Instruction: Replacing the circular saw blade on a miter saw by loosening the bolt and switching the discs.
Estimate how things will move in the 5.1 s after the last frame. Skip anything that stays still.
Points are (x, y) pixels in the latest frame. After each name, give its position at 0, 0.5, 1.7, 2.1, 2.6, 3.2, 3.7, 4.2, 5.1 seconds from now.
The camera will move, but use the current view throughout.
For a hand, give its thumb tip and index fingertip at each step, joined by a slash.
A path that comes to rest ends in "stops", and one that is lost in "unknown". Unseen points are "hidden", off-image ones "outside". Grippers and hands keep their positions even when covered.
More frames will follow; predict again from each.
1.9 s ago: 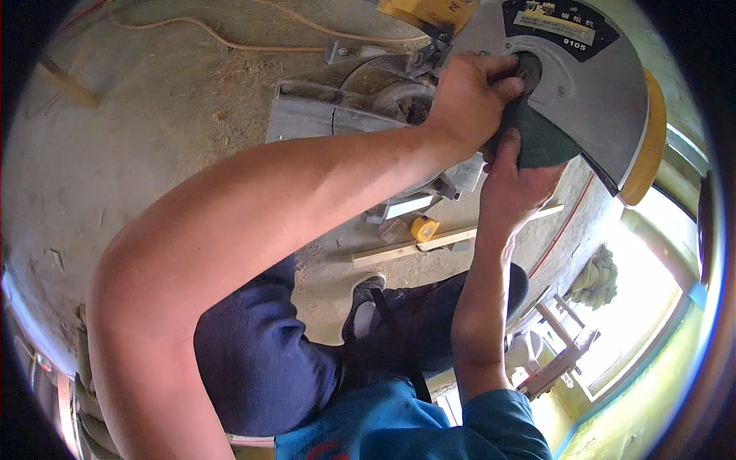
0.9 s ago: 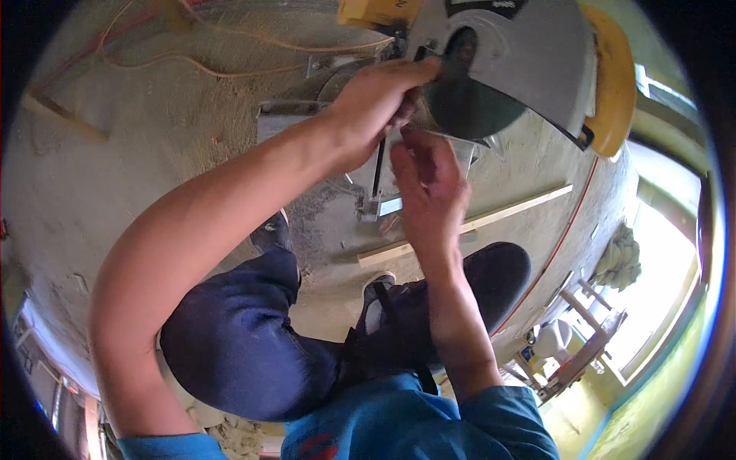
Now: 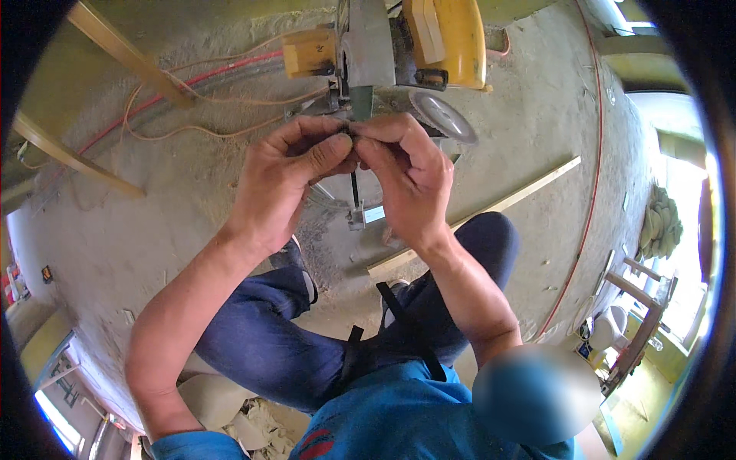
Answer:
small metal arbor bolt: (348, 133) hidden hidden hidden hidden hidden (350, 63) (356, 63) (346, 67)
left hand: (338, 139)/(344, 129) (339, 60)/(339, 58) (352, 60)/(350, 72) (346, 69)/(346, 74) (344, 64)/(356, 70) (331, 68)/(334, 67) (354, 72)/(349, 62) (360, 73)/(355, 60) (348, 71)/(346, 70)
right hand: (366, 144)/(366, 130) (430, 9)/outside (433, 21)/(430, 2) (412, 15)/(420, 3) (410, 30)/(422, 4) (446, 1)/outside (448, 8)/outside (472, 4)/outside (426, 21)/(424, 2)

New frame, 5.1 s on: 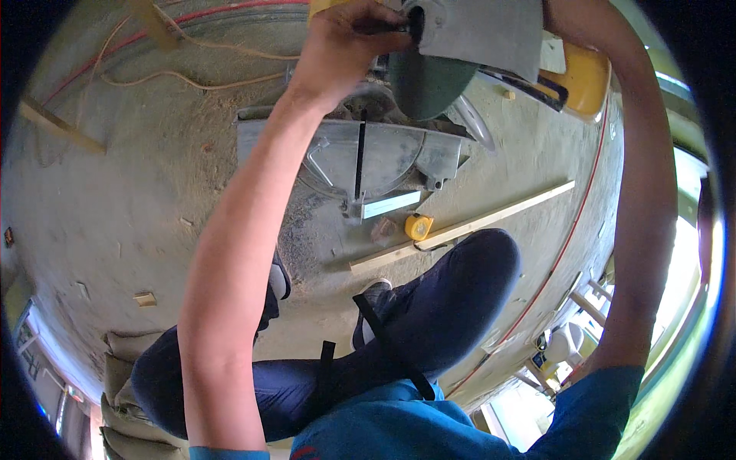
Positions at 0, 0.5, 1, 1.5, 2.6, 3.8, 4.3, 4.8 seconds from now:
left hand: (408, 33)/(405, 31) (406, 18)/(402, 33) (405, 0)/(399, 22) outside/(421, 9) (400, 20)/(392, 28) (391, 6)/(376, 18) (387, 27)/(386, 25) (365, 37)/(360, 34)
right hand: (527, 15)/outside (505, 6)/outside (501, 19)/outside (530, 41)/(490, 4) (499, 26)/outside (496, 28)/outside (498, 32)/(512, 2) (489, 25)/(503, 0)

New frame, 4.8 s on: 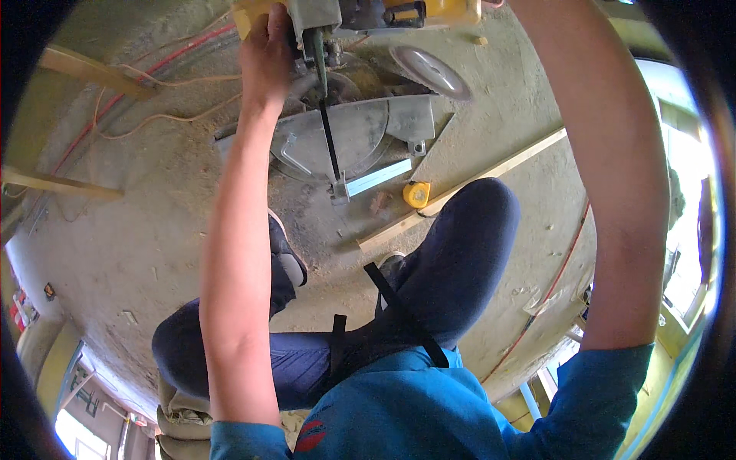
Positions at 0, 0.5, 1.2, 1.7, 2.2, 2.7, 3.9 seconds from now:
left hand: (288, 39)/(287, 36) (279, 42)/(284, 37) (290, 18)/(285, 22) (280, 12)/(287, 24) (280, 17)/(295, 31) (289, 18)/(295, 24) (285, 26)/(287, 17)

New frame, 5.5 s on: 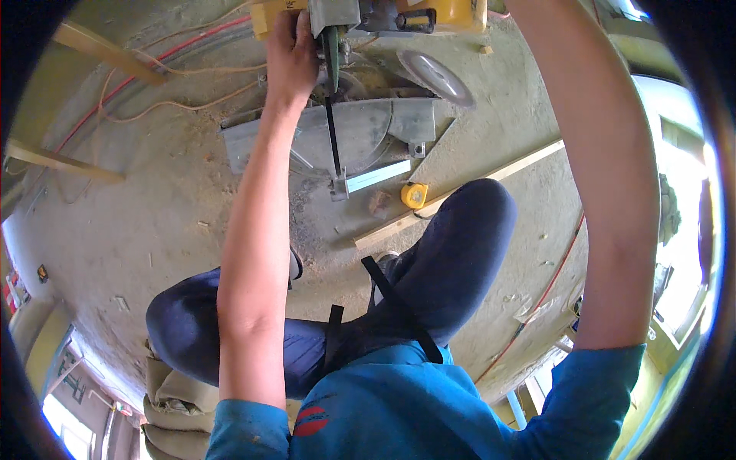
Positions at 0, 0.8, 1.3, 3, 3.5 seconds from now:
left hand: (302, 25)/(312, 17) (304, 17)/(309, 18) (298, 11)/(309, 19) (262, 45)/(264, 41) (281, 23)/(272, 10)

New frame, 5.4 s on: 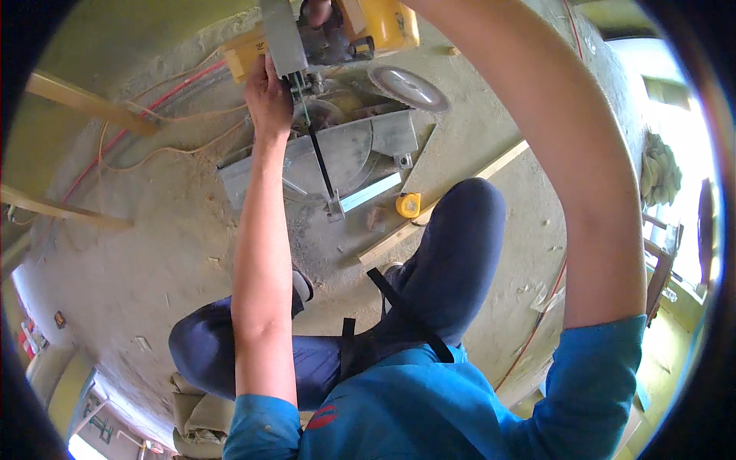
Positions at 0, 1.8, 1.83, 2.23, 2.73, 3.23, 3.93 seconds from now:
L-shaped hex key: hidden (264, 72) (264, 72) (264, 72) (282, 88) (270, 76) (263, 72)
left hand: (278, 62)/(274, 65) (267, 67)/(275, 67) (265, 63)/(274, 63) (279, 60)/(274, 56) (274, 48)/(286, 52) (265, 60)/(267, 69) (277, 63)/(276, 55)
right hand: (326, 8)/outside (306, 3)/outside (304, 4)/outside outside outside outside outside

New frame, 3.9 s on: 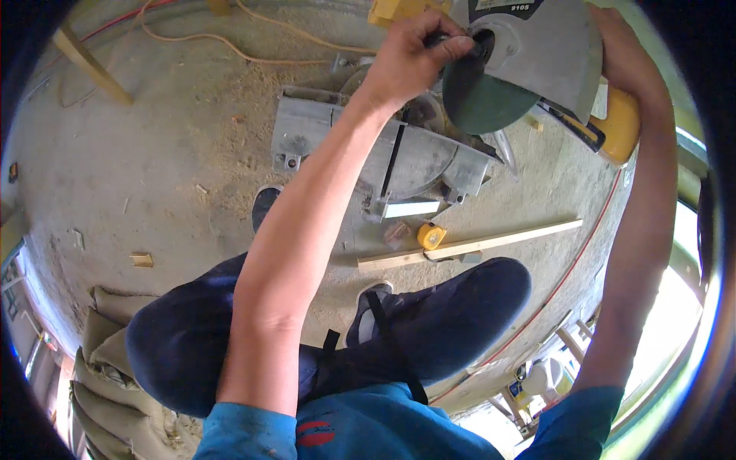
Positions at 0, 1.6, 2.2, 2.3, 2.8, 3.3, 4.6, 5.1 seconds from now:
small metal arbor bolt: (476, 48) (433, 38) (455, 42) (459, 42) (474, 46) (477, 42) (476, 47) (476, 51)
L-shaped hex key: (439, 39) (406, 33) (442, 52) (439, 51) (441, 40) (442, 30) (441, 21) (457, 48)
left hand: (466, 47)/(463, 37) (419, 37)/(419, 36) (478, 30)/(489, 42) (477, 31)/(484, 45) (448, 16)/(455, 26) (449, 14)/(464, 26) (473, 43)/(456, 11) (472, 37)/(471, 46)
right hand: (584, 55)/(583, 38) (495, 29)/(487, 11) (578, 43)/(572, 23) (576, 42)/(571, 24) (584, 48)/(582, 34) (577, 44)/(567, 27) (576, 44)/(574, 32) (591, 52)/(586, 40)

